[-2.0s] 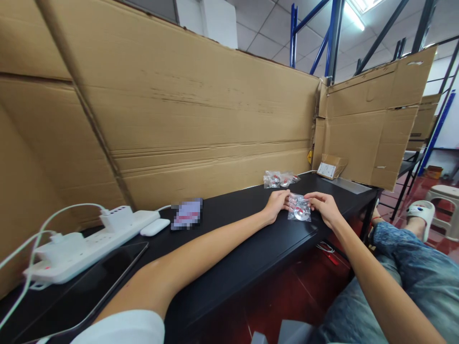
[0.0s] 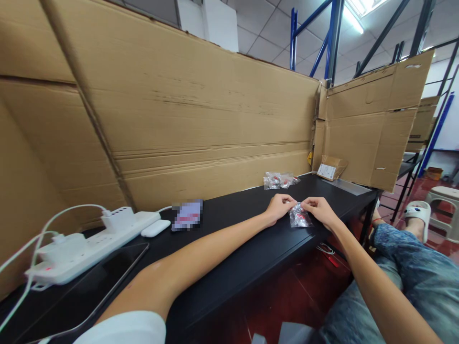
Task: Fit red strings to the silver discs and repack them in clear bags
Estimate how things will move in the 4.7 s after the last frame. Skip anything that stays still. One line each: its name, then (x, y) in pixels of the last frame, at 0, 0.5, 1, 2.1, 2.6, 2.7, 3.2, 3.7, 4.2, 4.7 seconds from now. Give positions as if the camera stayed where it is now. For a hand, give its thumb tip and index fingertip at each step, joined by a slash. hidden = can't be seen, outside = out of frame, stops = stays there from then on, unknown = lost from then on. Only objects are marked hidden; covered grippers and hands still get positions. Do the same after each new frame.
clear zip bag: (300, 216) (300, 214) (301, 209) (261, 184) (261, 184) (258, 184) (259, 184) (260, 184) (253, 187) (211, 208)
pile of bagged silver discs: (280, 181) (280, 181) (280, 181) (280, 181) (280, 181) (280, 181) (280, 181) (281, 180) (273, 180) (245, 193)
left hand: (297, 202)/(297, 205) (298, 202)/(297, 203) (295, 200)/(294, 203) (260, 183)/(262, 180) (261, 184)/(258, 176) (261, 184)/(257, 175) (270, 187)/(269, 186) (289, 189)/(286, 175) (290, 184)/(288, 179) (267, 195)/(266, 188)

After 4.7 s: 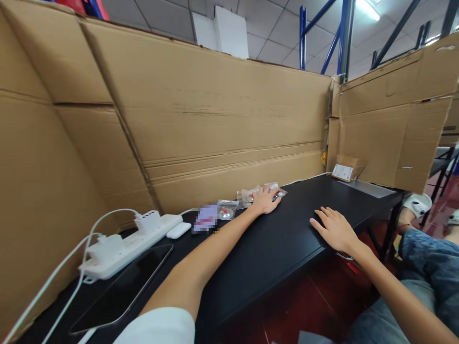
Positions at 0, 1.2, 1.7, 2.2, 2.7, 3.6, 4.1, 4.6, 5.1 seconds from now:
clear zip bag: (227, 209) (235, 196) (310, 204) (309, 204) (311, 204) (304, 200) (311, 206) (308, 200) (297, 194)
left hand: (281, 197)/(280, 190) (236, 198)/(234, 194) (313, 202)/(308, 201) (309, 204)/(305, 198) (310, 204)/(307, 199) (300, 199)/(298, 195) (311, 206)/(308, 203) (299, 194)/(296, 197) (294, 195)/(287, 196)
right hand: (312, 220)/(316, 211) (313, 218)/(316, 211) (316, 214)/(317, 203) (317, 199)/(317, 207) (319, 203)/(322, 202) (317, 203)/(314, 201) (315, 208)/(312, 207) (321, 201)/(322, 206) (322, 197)/(327, 203)

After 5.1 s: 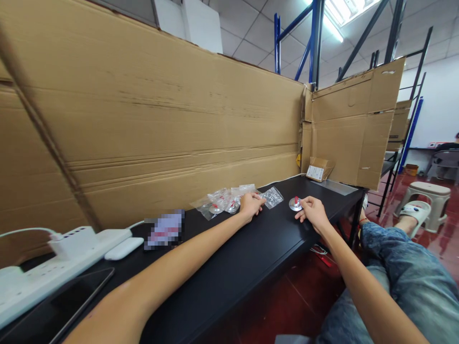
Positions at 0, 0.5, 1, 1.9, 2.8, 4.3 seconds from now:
silver disc: (296, 204) (290, 214) (294, 210) (286, 209) (278, 212) (283, 210)
red string: (296, 200) (291, 208) (292, 207) hidden hidden (285, 219)
left hand: (270, 198)/(263, 200) (295, 223)/(298, 201) (289, 207)/(290, 202) (285, 201)/(287, 211) (277, 206)/(275, 213) (282, 209)/(286, 209)
right hand: (297, 199)/(301, 204) (292, 204)/(296, 210) (296, 203)/(297, 209) (286, 211)/(287, 208) (291, 219)/(293, 220) (288, 212)/(287, 212)

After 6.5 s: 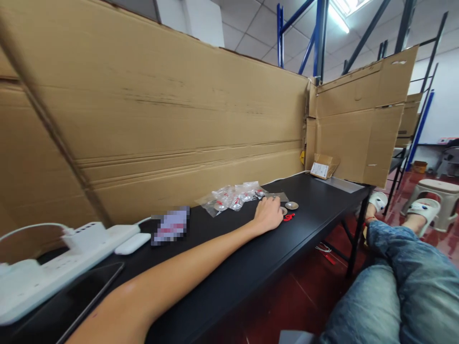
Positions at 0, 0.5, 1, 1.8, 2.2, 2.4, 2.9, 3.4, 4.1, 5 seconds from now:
silver disc: (283, 211) (283, 211) (283, 211) (278, 203) (276, 204) (277, 205) stops
red string: (288, 217) (288, 217) (288, 217) (285, 209) (281, 205) (282, 204) (286, 203) (283, 206) (283, 202) (283, 206)
left hand: (277, 208)/(277, 208) (277, 207)/(277, 207) (276, 205)/(278, 205) (275, 198)/(277, 200) (280, 197)/(278, 198) (281, 197)/(278, 198) (284, 199)/(281, 199) (285, 200)/(282, 199) (284, 199)/(281, 199) (285, 206)/(280, 201)

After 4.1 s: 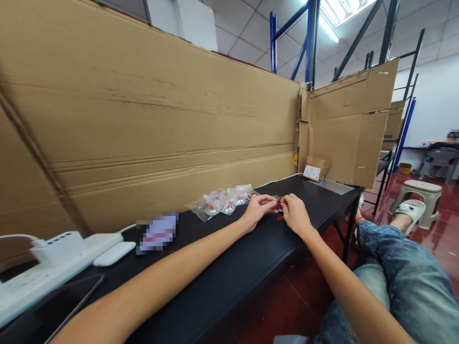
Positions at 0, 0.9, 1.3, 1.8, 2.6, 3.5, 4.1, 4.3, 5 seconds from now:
red string: (280, 219) (280, 219) hidden hidden hidden hidden hidden hidden (279, 205)
left hand: (280, 203)/(277, 203) (280, 210)/(276, 205) (277, 209)/(271, 206) (277, 207)/(268, 207) (273, 199)/(274, 200) (270, 207)/(275, 201) (279, 211)/(280, 209) (278, 210)/(278, 208) (278, 205)/(281, 207)
right hand: (284, 203)/(280, 205) (281, 207)/(278, 210) (274, 209)/(273, 206) (274, 212)/(273, 200) (274, 212)/(274, 199) (281, 214)/(280, 216) (286, 206)/(283, 207) (289, 200)/(286, 199) (285, 204)/(280, 206)

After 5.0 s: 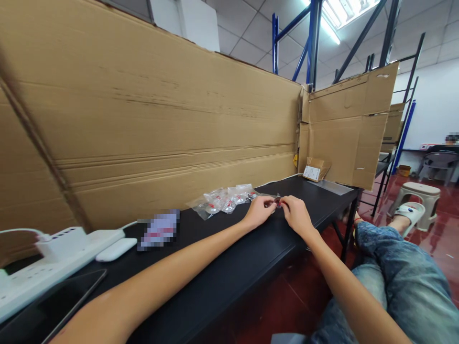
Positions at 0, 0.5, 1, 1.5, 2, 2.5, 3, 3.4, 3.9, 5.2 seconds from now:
left hand: (277, 204)/(280, 207) (279, 208)/(283, 209) (278, 206)/(278, 207) (275, 205)/(277, 207) (268, 206)/(268, 203) (270, 207)/(270, 206) (272, 206)/(274, 207) (275, 204)/(277, 208) (276, 202)/(276, 204) (279, 203)/(278, 204)
right hand: (284, 204)/(279, 206) (284, 203)/(282, 206) (281, 205)/(279, 207) (277, 208)/(278, 206) (282, 204)/(285, 203) (282, 205)/(283, 204) (286, 203)/(287, 201) (279, 209)/(276, 207) stops

